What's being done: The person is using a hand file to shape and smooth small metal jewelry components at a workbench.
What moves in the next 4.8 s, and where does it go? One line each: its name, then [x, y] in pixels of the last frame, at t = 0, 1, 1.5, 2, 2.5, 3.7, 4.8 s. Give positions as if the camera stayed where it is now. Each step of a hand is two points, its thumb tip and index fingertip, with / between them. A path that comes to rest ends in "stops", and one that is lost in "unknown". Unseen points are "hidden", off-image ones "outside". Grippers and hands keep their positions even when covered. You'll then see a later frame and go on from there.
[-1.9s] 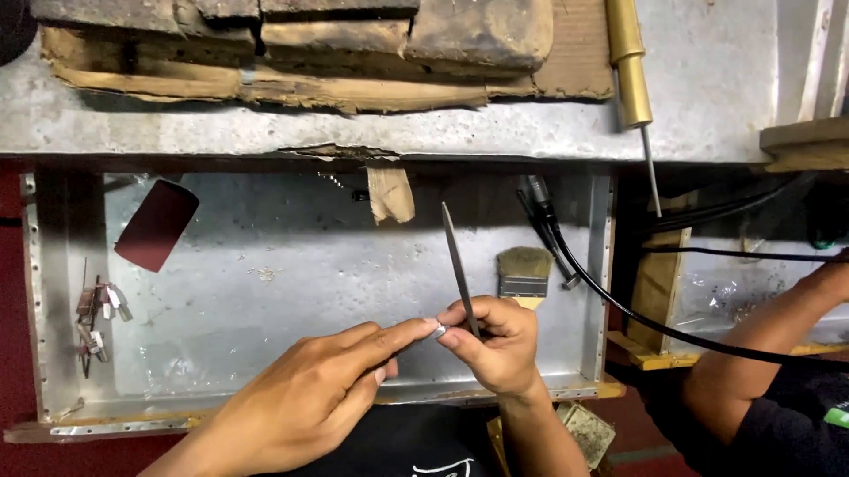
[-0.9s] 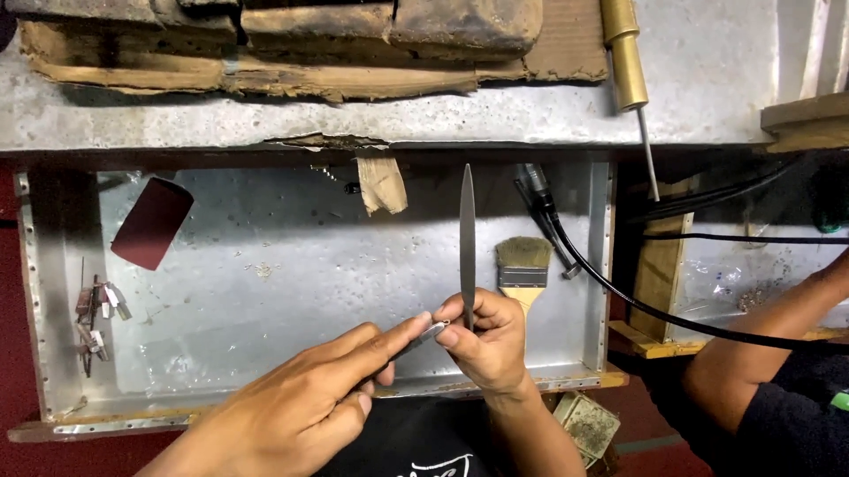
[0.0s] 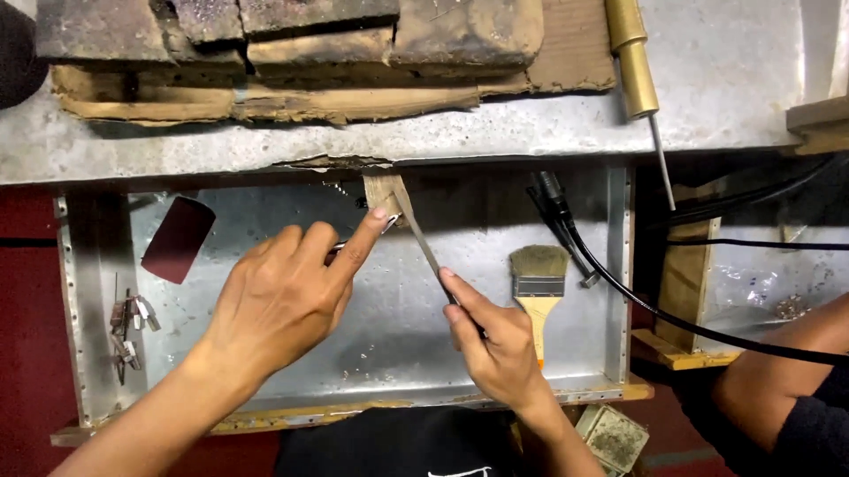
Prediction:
metal hand file: [428, 256] [417, 247] [428, 259] [434, 267] [419, 251] [421, 254] [474, 242]
dark-handled pliers: [338, 248] [346, 242] [344, 245] [344, 244] [344, 244] [345, 245] [376, 388]
tiny metal jewelry piece: [399, 216] hidden hidden hidden hidden hidden [444, 329]
left hand: [328, 256]/[381, 211] [307, 256]/[387, 209] [303, 261]/[387, 207] [301, 262]/[387, 209] [310, 254]/[388, 209] [312, 253]/[388, 208] [387, 411]/[432, 315]
right hand: [452, 312]/[449, 273] [438, 298]/[436, 261] [447, 309]/[447, 278] [455, 318]/[458, 285] [438, 300]/[437, 262] [437, 302]/[439, 265] [449, 330]/[444, 327]

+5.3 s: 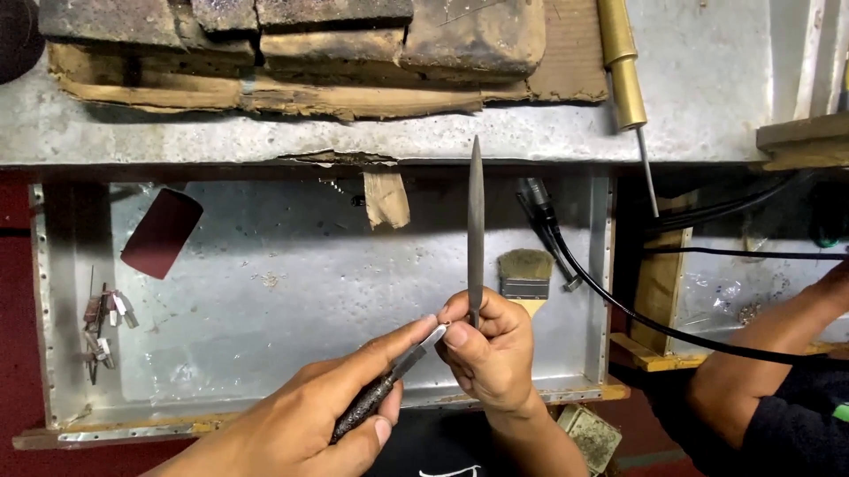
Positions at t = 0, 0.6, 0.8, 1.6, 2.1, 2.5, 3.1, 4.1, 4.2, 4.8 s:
metal hand file: [476, 241] [472, 245] [477, 250] [433, 253] [421, 265] [416, 251] [415, 253] [411, 245] [425, 266] [429, 256]
dark-handled pliers: [379, 388] [382, 391] [384, 392] [334, 247] [338, 243] [340, 239] [338, 243] [338, 245] [341, 244] [347, 264]
tiny metal jewelry piece: [447, 323] [445, 328] [449, 333] [394, 220] [394, 218] [389, 218] hidden hidden [392, 220] [392, 227]
left hand: [383, 422]/[433, 317] [391, 418]/[431, 327] [392, 425]/[431, 329] [331, 261]/[373, 211] [304, 247]/[379, 209] [311, 248]/[380, 210] [311, 249]/[380, 209] [313, 256]/[377, 210] [313, 255]/[381, 208] [339, 296]/[356, 232]
right hand: [452, 327]/[444, 323] [447, 329]/[440, 325] [451, 333]/[446, 329] [445, 316]/[449, 266] [439, 319]/[440, 281] [436, 303]/[435, 271] [434, 301]/[431, 272] [433, 289]/[429, 261] [444, 320]/[445, 285] [445, 306]/[449, 270]

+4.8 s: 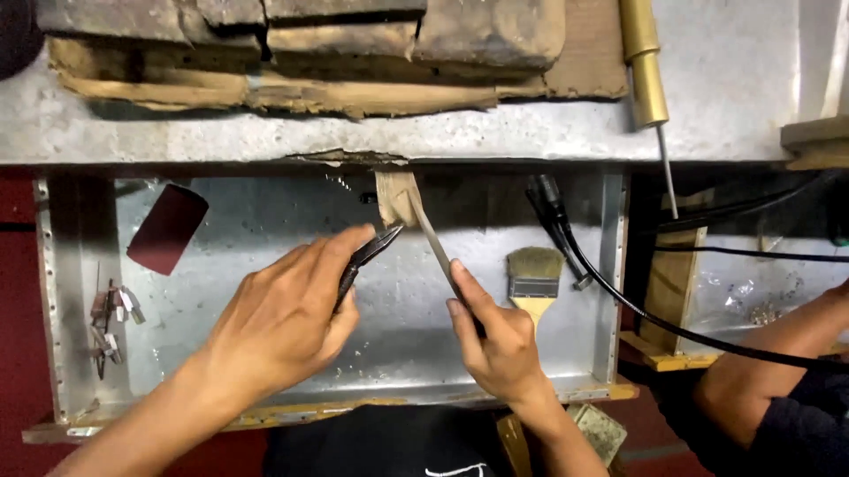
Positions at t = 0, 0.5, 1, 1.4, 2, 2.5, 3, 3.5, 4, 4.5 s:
metal hand file: [439, 254] [436, 256] [436, 269] [424, 251] [426, 251] [455, 239] [461, 286] [469, 264] [436, 260] [427, 251]
dark-handled pliers: [356, 264] [335, 244] [350, 237] [349, 242] [341, 243] [337, 245] [386, 351] [377, 347] [338, 236] [343, 235]
tiny metal jewelry piece: [402, 225] [399, 213] [399, 213] [395, 210] [395, 208] [405, 220] [458, 328] [432, 268] [406, 212] hidden
left hand: [347, 296]/[365, 230] [349, 260]/[376, 214] [344, 256]/[382, 212] [350, 261]/[374, 209] [352, 260]/[374, 209] [340, 277]/[389, 218] [377, 370]/[439, 320] [379, 357]/[430, 299] [342, 232]/[395, 204] [319, 232]/[397, 202]
right hand: [455, 305]/[460, 269] [450, 310]/[454, 272] [458, 324]/[455, 287] [431, 307]/[438, 270] [434, 302]/[439, 268] [465, 297]/[461, 264] [457, 334]/[453, 313] [455, 320]/[456, 292] [463, 317]/[454, 275] [444, 301]/[446, 264]

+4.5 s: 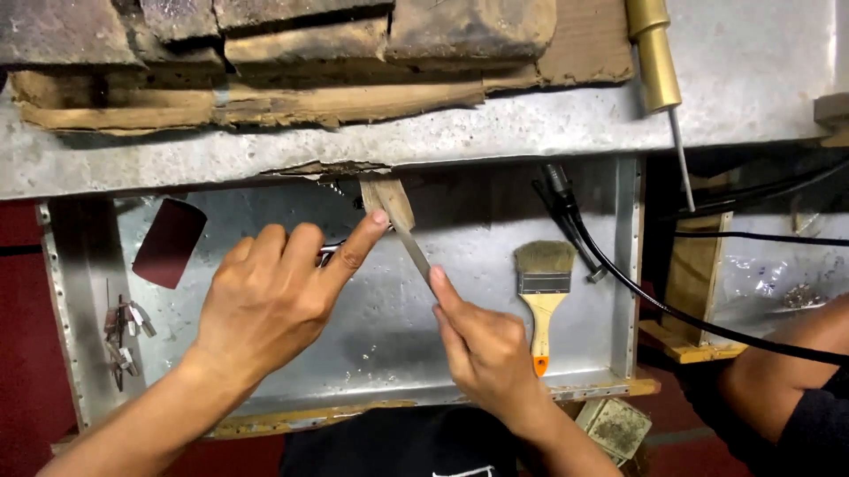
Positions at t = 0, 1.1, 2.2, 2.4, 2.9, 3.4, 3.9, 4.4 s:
metal hand file: [419, 260] [434, 259] [433, 276] [419, 262] [416, 257] [430, 270] [438, 269] [426, 266]
left hand: [303, 249]/[381, 214] [298, 246]/[381, 217] [293, 243]/[377, 211] [293, 243]/[377, 211] [297, 248]/[382, 213] [301, 249]/[384, 219] [330, 266]/[373, 221] [347, 273]/[380, 218]
right hand: [441, 310]/[438, 274] [456, 326]/[452, 268] [459, 335]/[447, 285] [434, 312]/[429, 264] [438, 315]/[435, 273] [456, 326]/[450, 284] [454, 306]/[451, 263] [451, 320]/[447, 286]

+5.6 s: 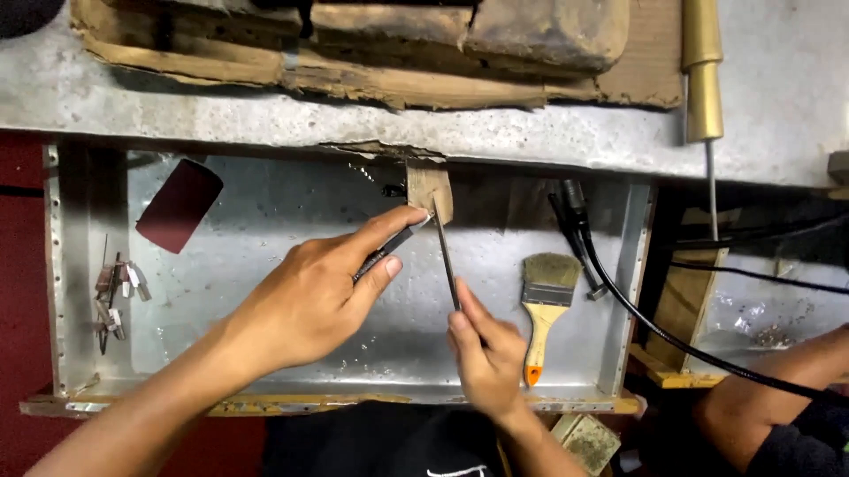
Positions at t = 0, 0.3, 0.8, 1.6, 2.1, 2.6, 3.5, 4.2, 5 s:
metal hand file: [447, 262] [445, 265] [442, 252] [465, 249] [447, 258] [512, 280] [538, 311] [540, 306] [506, 275]
dark-handled pliers: [378, 254] [376, 256] [378, 258] [372, 250] [393, 268] [407, 382] [418, 394] [421, 394] [408, 322]
tiny metal jewelry piece: [431, 216] [429, 217] [431, 216] [432, 215] [435, 226] [479, 342] [489, 362] [491, 365] [462, 275]
left hand: [396, 268]/[424, 214] [394, 268]/[422, 215] [396, 268]/[421, 212] [388, 260]/[426, 211] [407, 278]/[428, 221] [418, 396]/[465, 337] [426, 409]/[478, 354] [410, 416]/[474, 358] [411, 325]/[440, 278]
right hand: [454, 318]/[460, 284] [455, 324]/[458, 291] [441, 304]/[453, 266] [485, 290]/[482, 254] [449, 312]/[458, 274] [477, 349]/[475, 322] [486, 367]/[484, 351] [484, 370]/[484, 355] [508, 329]/[503, 288]

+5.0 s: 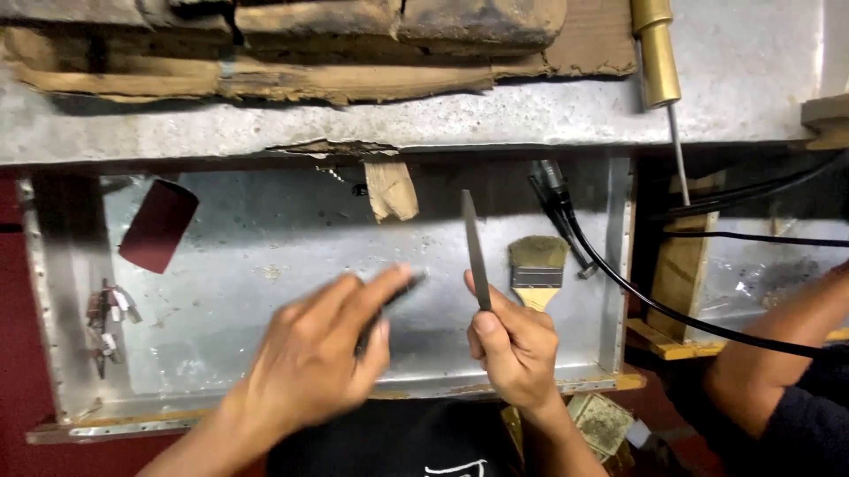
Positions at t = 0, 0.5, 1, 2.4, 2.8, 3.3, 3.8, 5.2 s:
metal hand file: [476, 261] [444, 273] [423, 241] [442, 263] [433, 251] [442, 259] [452, 277] [428, 263]
dark-handled pliers: [377, 318] [343, 239] [347, 237] [351, 236] [352, 238] [355, 239] [377, 366] [330, 240]
tiny metal jewelry piece: [430, 266] [409, 216] hidden [409, 213] [410, 214] [412, 215] [450, 331] [389, 206]
left hand: [382, 321]/[404, 270] [348, 233]/[392, 213] [345, 231]/[394, 213] [337, 229]/[395, 210] [330, 238]/[395, 207] [329, 238]/[395, 207] [384, 383]/[431, 331] [348, 248]/[384, 203]
right hand: [483, 315]/[475, 274] [473, 328]/[465, 292] [452, 296]/[446, 268] [470, 320]/[470, 286] [460, 295]/[452, 276] [470, 311]/[469, 287] [445, 338]/[437, 317] [452, 323]/[450, 284]

